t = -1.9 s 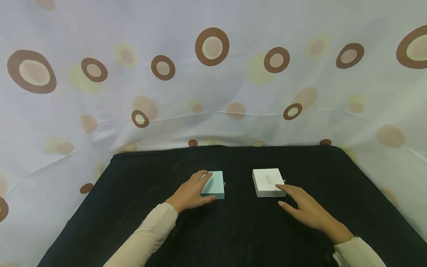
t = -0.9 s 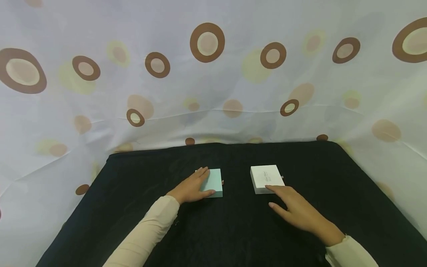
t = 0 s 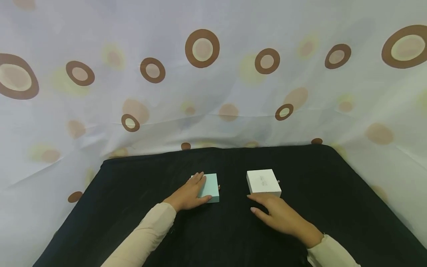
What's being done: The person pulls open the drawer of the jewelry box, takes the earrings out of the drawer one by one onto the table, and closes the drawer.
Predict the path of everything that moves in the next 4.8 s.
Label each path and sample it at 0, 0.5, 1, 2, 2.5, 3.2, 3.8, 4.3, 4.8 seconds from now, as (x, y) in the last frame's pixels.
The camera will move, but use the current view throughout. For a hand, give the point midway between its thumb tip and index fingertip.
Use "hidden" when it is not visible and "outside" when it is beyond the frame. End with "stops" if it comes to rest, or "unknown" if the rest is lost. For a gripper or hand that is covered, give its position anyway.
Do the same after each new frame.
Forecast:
right hand: (253, 199) (239, 191) (231, 183) (224, 182) stops

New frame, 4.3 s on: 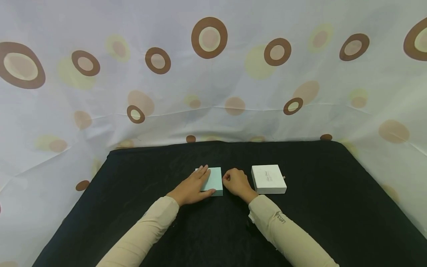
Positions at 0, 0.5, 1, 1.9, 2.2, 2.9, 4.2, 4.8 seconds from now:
right hand: (228, 179) (229, 179) (230, 178) (231, 178) (232, 178) (235, 179) (237, 178) (240, 178)

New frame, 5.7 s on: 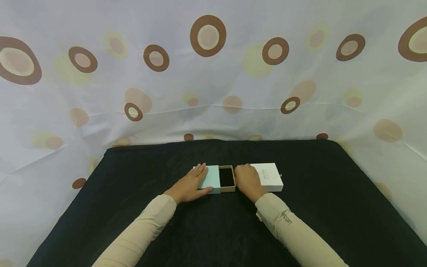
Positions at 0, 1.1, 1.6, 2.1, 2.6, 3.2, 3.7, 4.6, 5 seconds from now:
right hand: (242, 175) (245, 174) (247, 175) (247, 174) (247, 175) (247, 175) (245, 175) (231, 168) (229, 170)

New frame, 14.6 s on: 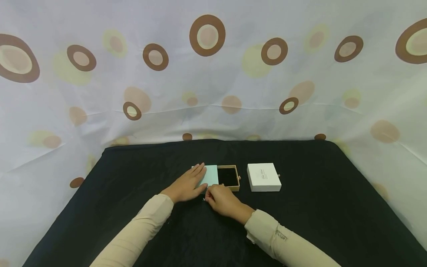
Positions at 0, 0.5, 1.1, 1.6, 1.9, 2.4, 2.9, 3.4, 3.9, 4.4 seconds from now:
right hand: (211, 197) (210, 199) (211, 202) (211, 202) (212, 202) (212, 202) (211, 202) (213, 199) (226, 180) (230, 182)

